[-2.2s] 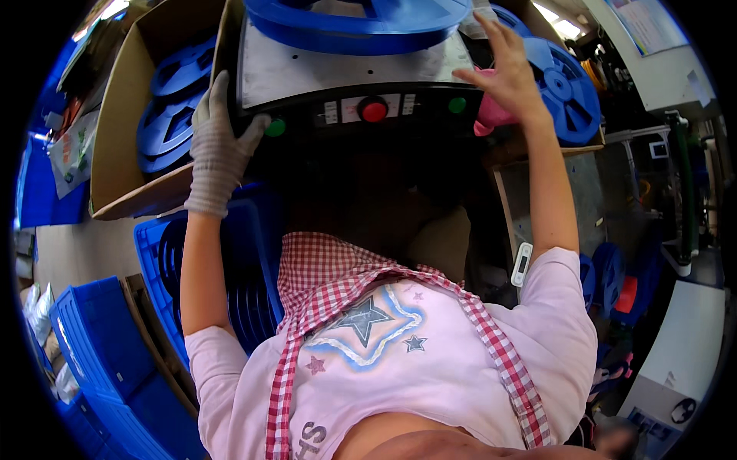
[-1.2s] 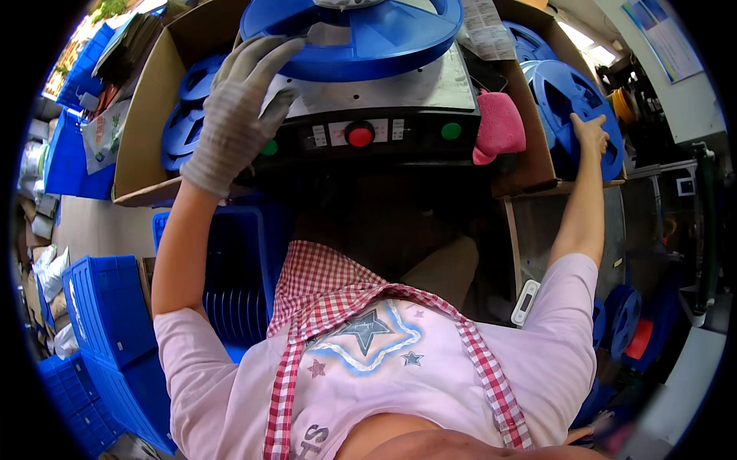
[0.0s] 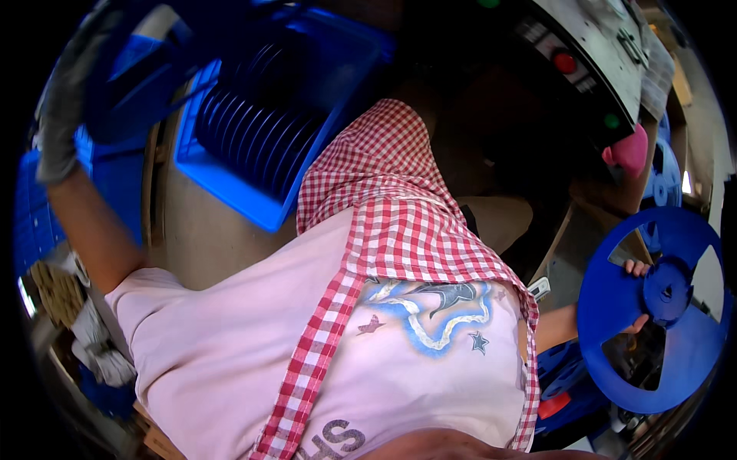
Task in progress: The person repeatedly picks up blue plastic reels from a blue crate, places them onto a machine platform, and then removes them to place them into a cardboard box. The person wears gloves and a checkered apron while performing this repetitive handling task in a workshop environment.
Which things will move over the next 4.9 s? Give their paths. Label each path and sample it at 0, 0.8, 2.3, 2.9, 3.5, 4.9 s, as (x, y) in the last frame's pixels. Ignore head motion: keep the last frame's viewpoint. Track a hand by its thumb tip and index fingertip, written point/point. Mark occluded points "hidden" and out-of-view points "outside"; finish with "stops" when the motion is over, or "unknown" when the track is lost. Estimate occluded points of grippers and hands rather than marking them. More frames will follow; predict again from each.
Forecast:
blue plastic reel half: (659, 301) (660, 275) (648, 357) (638, 286) (636, 266) (641, 210)
blue plastic reel half: hidden hidden hidden (631, 251) (558, 95) (591, 148)
right hand: (644, 321)/(658, 276) (646, 290)/(646, 243) (615, 380)/(651, 333) (634, 273)/(627, 207) (638, 263)/(668, 189) (631, 196)/(653, 138)

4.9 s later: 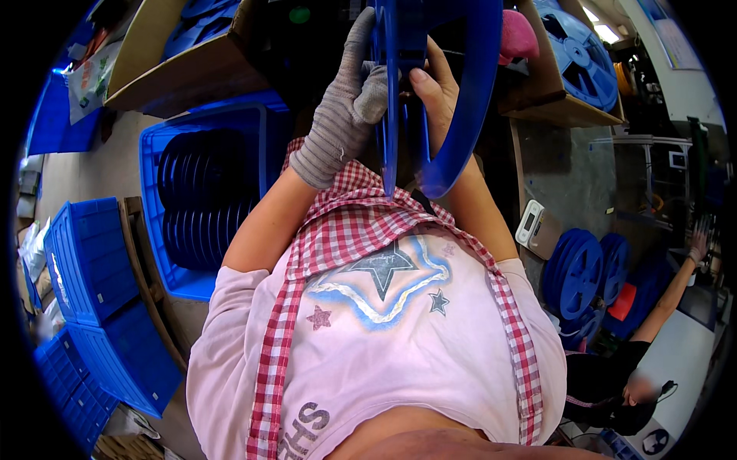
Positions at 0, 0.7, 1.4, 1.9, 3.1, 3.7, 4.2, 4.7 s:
blue plastic reel half: (451, 75) (461, 73) outside outside outside outside outside (114, 112)
blue plastic reel half: (389, 80) (385, 77) outside outside outside outside outside (120, 121)
blue plastic reel half: (578, 58) (578, 58) (578, 58) (578, 58) (568, 66) (559, 62) (635, 61) (603, 92)
left hand: (387, 77)/(369, 33) (396, 70)/(387, 32) outside outside outside outside outside (86, 122)/(90, 103)
right hand: (412, 74)/(418, 32) (416, 69)/(424, 23) outside outside (582, 85)/(585, 62) (560, 93)/(570, 59) (631, 77)/(657, 83) (618, 105)/(585, 77)

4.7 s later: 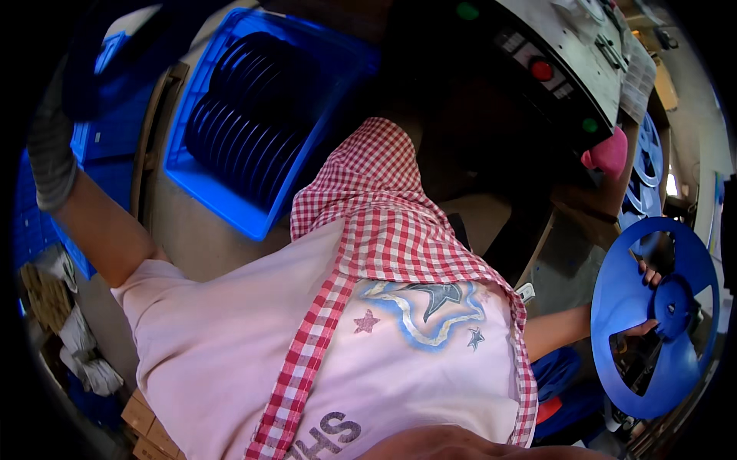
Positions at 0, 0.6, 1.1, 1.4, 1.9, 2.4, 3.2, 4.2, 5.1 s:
blue plastic reel half: (132, 46) (229, 92) hidden hidden hidden hidden hidden hidden hidden
blue plastic reel half: (140, 58) (237, 95) hidden hidden hidden hidden hidden hidden hidden
blue plastic reel half: (662, 313) (673, 286) (669, 310) (657, 362) (642, 170) (612, 198) (581, 158) (535, 49) outside
blue plastic reel half: hidden hidden outside outside (649, 20) (601, 188) (521, 110) (504, 41) outside
right hand: (660, 328)/(668, 278) (674, 303)/(671, 242) (655, 346)/(668, 290) (637, 390)/(661, 339) (647, 224)/(629, 142) (617, 193)/(594, 124) (591, 167)/(602, 112) (589, 127)/(633, 83) unknown

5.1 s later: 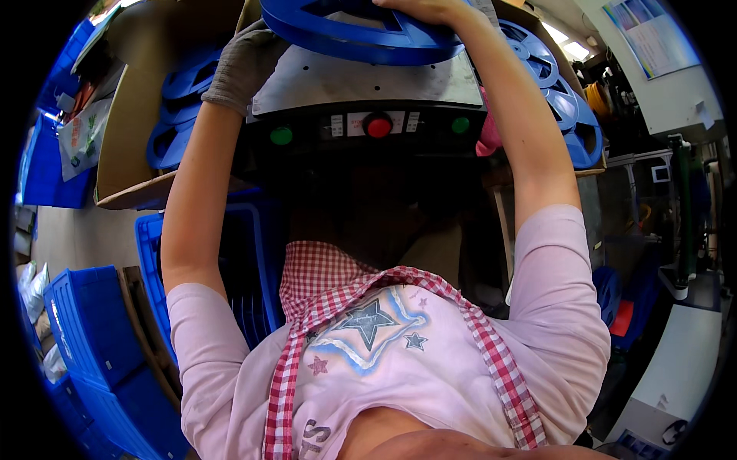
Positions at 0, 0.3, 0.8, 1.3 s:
left hand: (275, 34)/(289, 22) (270, 55)/(255, 31) (265, 131)/(240, 87) (249, 208)/(243, 175)
right hand: (375, 2)/outside outside (475, 98)/(487, 65) (543, 87)/(544, 69)

